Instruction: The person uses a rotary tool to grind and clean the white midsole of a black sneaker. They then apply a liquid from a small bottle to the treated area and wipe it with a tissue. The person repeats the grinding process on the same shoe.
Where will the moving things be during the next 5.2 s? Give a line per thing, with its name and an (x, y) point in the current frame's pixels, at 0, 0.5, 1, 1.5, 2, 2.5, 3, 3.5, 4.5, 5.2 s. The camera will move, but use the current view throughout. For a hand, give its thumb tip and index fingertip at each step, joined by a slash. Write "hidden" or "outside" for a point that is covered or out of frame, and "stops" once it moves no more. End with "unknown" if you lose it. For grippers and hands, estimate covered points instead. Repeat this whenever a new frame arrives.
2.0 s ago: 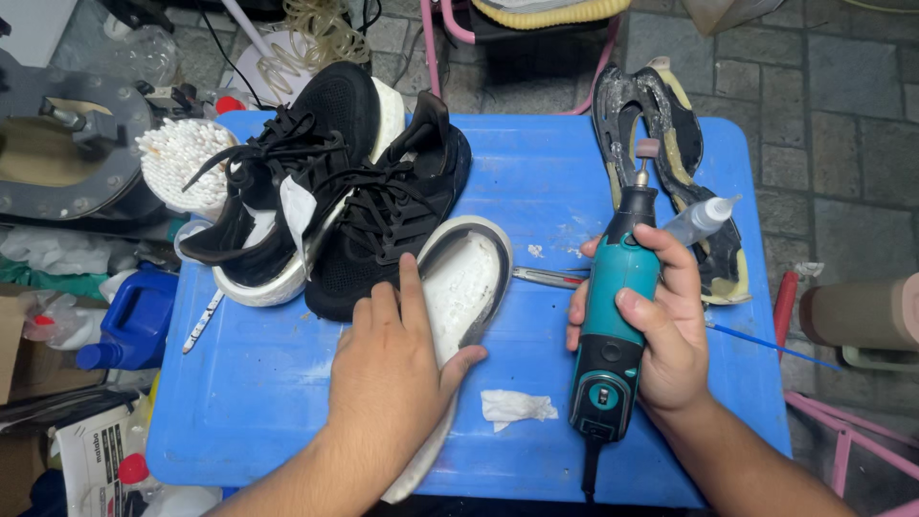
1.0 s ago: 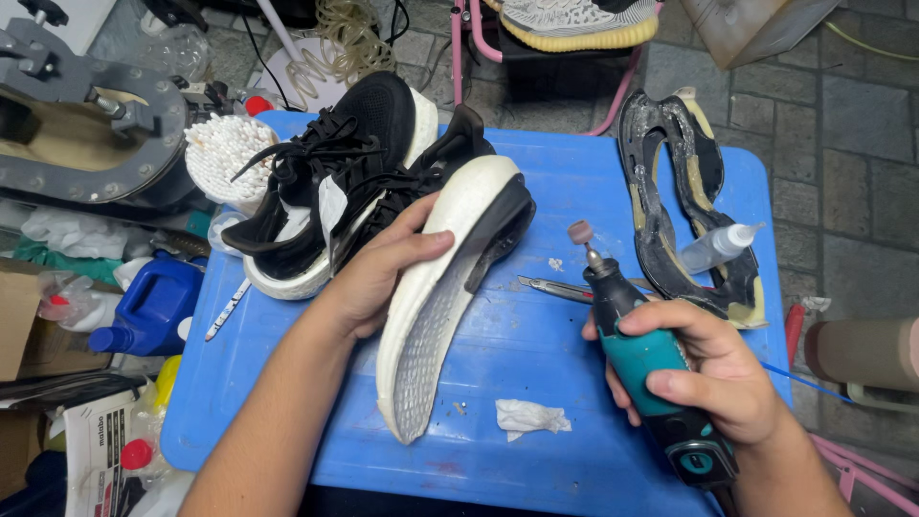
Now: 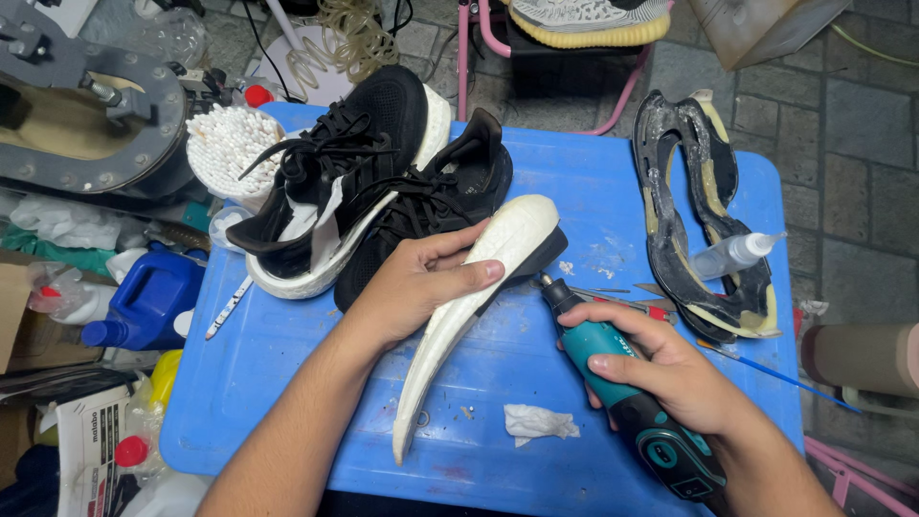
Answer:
teal and black rotary tool: (626, 382) (623, 384) (618, 385) (612, 388) (609, 391) (618, 381) (614, 379) (609, 389) (610, 391) (617, 390)
right hand: (592, 364)/(565, 324) (587, 365)/(560, 326) (582, 367)/(554, 330) (573, 372)/(544, 334) (573, 378)/(544, 339) (582, 361)/(554, 324) (578, 361)/(551, 324) (571, 375)/(542, 337) (573, 378)/(545, 341) (580, 369)/(552, 334)

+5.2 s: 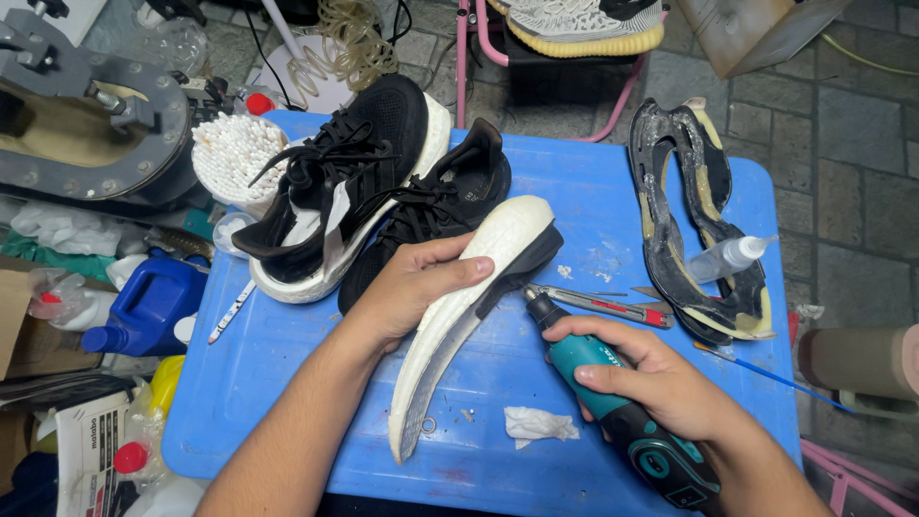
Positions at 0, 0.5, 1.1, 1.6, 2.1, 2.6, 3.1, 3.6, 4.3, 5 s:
white shoe midsole with dark heel rim: (457, 313) (450, 315) (447, 315) (446, 315) (446, 314) (445, 313) (444, 313) (472, 312) stops
teal and black rotary tool: (615, 393) (606, 401) (597, 410) (599, 408) (590, 417) (594, 410) (588, 419) (623, 388) stops
left hand: (486, 265)/(500, 240) (473, 254)/(498, 252) (468, 247)/(494, 259) (464, 247)/(491, 259) (464, 243)/(491, 258) (462, 244)/(487, 260) (462, 243)/(487, 262) (496, 265)/(503, 232) (501, 272)/(497, 234) (504, 272)/(498, 234)
right hand: (578, 374)/(551, 339) (572, 389)/(541, 355) (563, 404)/(533, 370) (563, 400)/(535, 359) (558, 410)/(529, 383) (560, 402)/(531, 368) (553, 413)/(524, 386) (588, 368)/(562, 332) stops

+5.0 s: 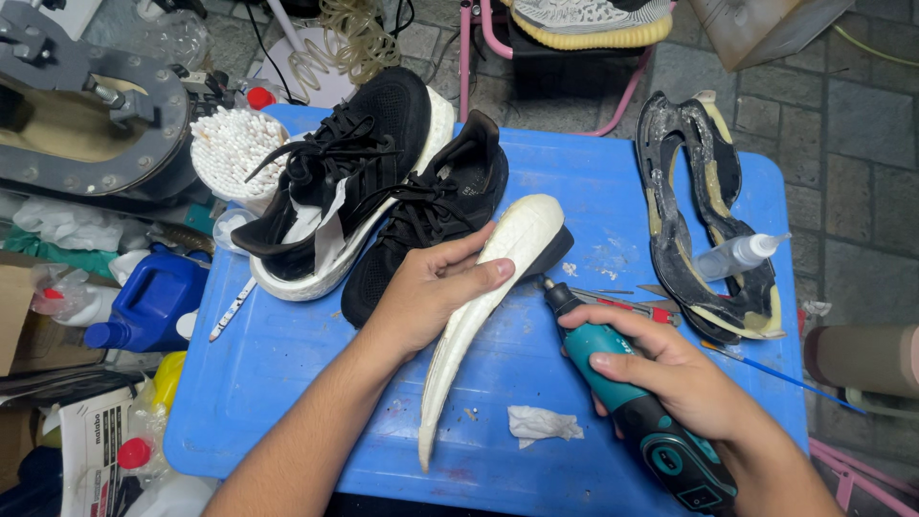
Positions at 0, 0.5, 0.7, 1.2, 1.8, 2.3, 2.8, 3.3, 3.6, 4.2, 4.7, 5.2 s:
white shoe midsole with dark heel rim: (478, 312) (481, 316) (478, 314) (474, 310) (469, 308) (470, 307) (477, 309) (470, 310) (469, 310) (458, 313) (455, 313) (449, 313)
teal and black rotary tool: (629, 386) (629, 392) (634, 386) (628, 386) (611, 400) (606, 396) (615, 392) (608, 400) (614, 393) (603, 413) stops
left hand: (506, 268)/(499, 229) (510, 274)/(496, 230) (507, 273)/(497, 232) (501, 268)/(499, 230) (494, 261)/(500, 230) (493, 258)/(499, 228) (499, 264)/(493, 226) (488, 253)/(501, 236) (485, 255)/(502, 237) (480, 252)/(501, 250) (475, 251)/(498, 258) (467, 243)/(491, 257)
right hand: (595, 360)/(565, 327) (593, 368)/(563, 335) (604, 359)/(571, 324) (594, 361)/(565, 329) (578, 377)/(545, 339) (572, 374)/(544, 338) (584, 365)/(554, 335) (577, 378)/(547, 345) (581, 371)/(551, 336) (574, 396)/(543, 361) stops

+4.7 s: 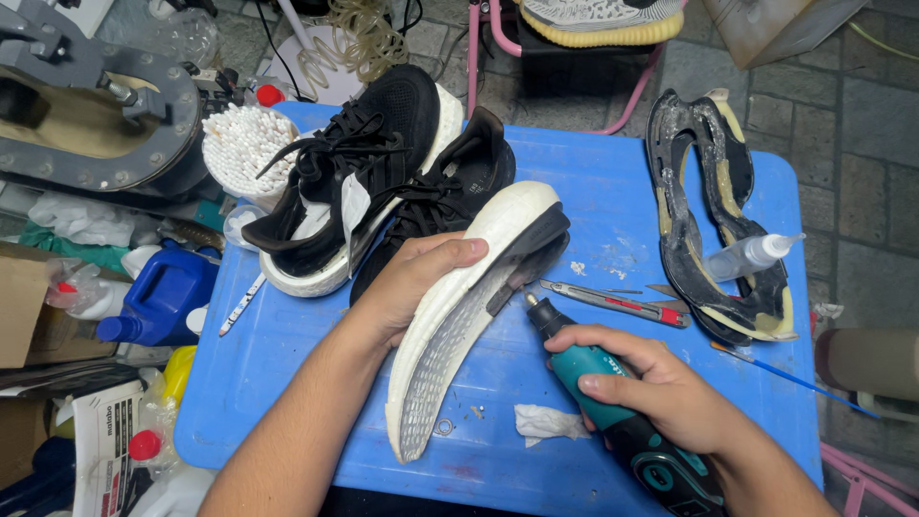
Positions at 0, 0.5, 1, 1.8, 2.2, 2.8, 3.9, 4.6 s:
white shoe midsole with dark heel rim: (461, 309) (455, 309) (453, 308) (451, 305) (467, 307) (485, 304) (451, 361) (431, 239)
teal and black rotary tool: (613, 404) (612, 409) (604, 418) (601, 420) (622, 409) (642, 383) (674, 367) (674, 380)
left hand: (481, 247)/(504, 254) (473, 239)/(497, 253) (473, 234)/(503, 256) (462, 227)/(502, 243) (486, 241)/(509, 253) (508, 264)/(501, 228) (450, 296)/(513, 286) (490, 336)/(508, 269)
right hand: (584, 384)/(552, 351) (582, 389)/(551, 358) (574, 405)/(544, 377) (570, 408)/(540, 383) (593, 394)/(560, 357) (607, 354)/(577, 316) (664, 418)/(644, 285) (675, 435)/(640, 295)

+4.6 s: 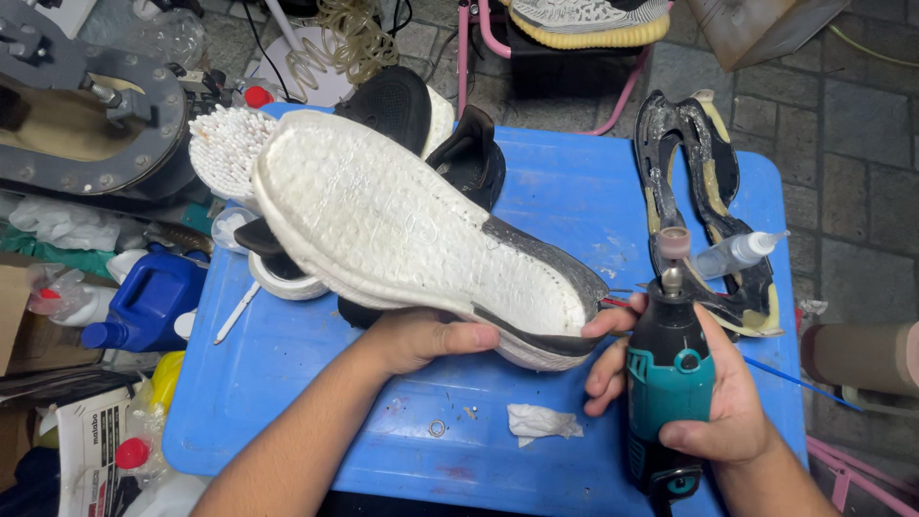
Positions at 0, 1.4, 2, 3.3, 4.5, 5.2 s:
white shoe midsole with dark heel rim: (428, 240) (521, 210) (537, 236) (541, 235) (544, 234) (519, 210)
teal and black rotary tool: (669, 378) (619, 372) (611, 385) (600, 405) (598, 401) (607, 403)
left hand: (487, 336)/(504, 269) (481, 263)/(496, 217) (498, 283)/(506, 227) (501, 282)/(504, 230) (501, 285)/(505, 228) (483, 264)/(498, 215)
right hand: (670, 432)/(635, 294) (612, 371)/(572, 300) (593, 380)/(561, 308) (571, 402)/(537, 336) (568, 397)/(546, 335) (585, 407)/(554, 338)

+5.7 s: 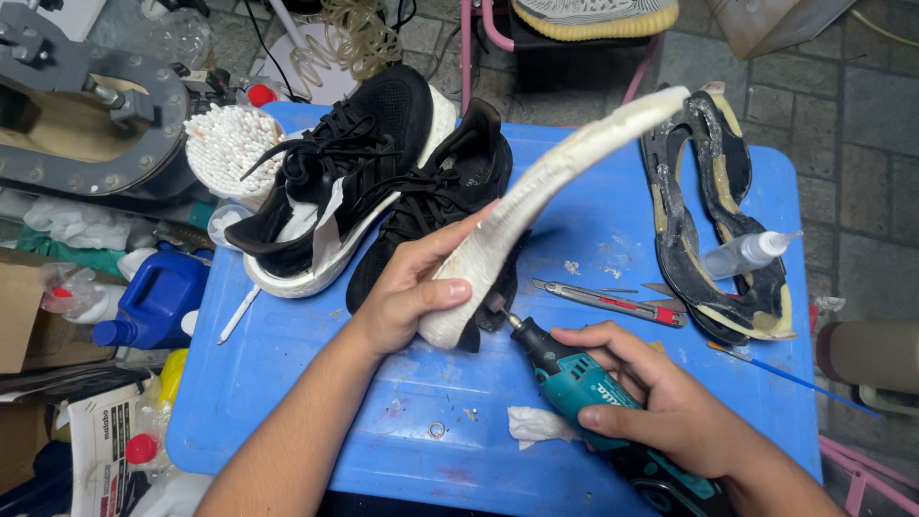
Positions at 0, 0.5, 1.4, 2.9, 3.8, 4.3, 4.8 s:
white shoe midsole with dark heel rim: (517, 213) (549, 229) stops
left hand: (463, 288)/(494, 213) (486, 300)/(507, 218) (491, 297)/(509, 217) stops
right hand: (587, 421)/(557, 344) (576, 402)/(552, 326) (565, 405)/(547, 340) (563, 413)/(543, 351) (569, 417)/(543, 355) (567, 416)/(535, 357) (572, 410)/(551, 350)

